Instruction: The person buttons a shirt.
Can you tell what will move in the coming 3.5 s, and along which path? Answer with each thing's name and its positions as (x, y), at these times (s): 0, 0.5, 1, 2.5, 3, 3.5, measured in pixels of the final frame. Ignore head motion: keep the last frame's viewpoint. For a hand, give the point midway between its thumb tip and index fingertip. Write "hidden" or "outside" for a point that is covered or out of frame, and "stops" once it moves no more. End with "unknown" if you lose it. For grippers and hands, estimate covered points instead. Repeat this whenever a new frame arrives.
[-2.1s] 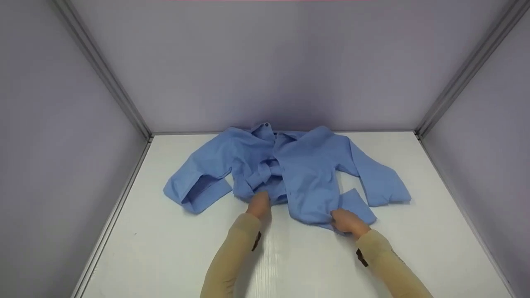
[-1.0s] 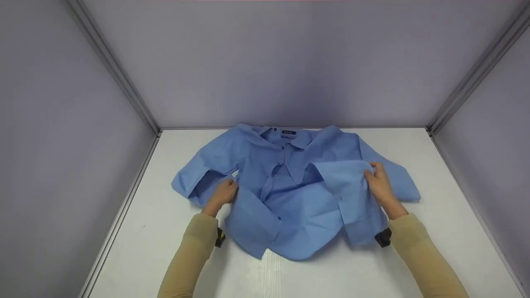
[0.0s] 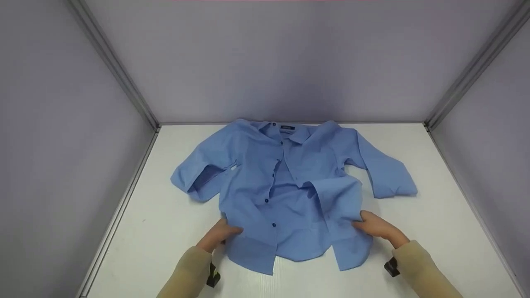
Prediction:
left hand: (231, 222) (243, 228) (225, 244) unknown
right hand: (351, 222) (338, 211) (354, 225) (296, 209) (311, 209) unknown

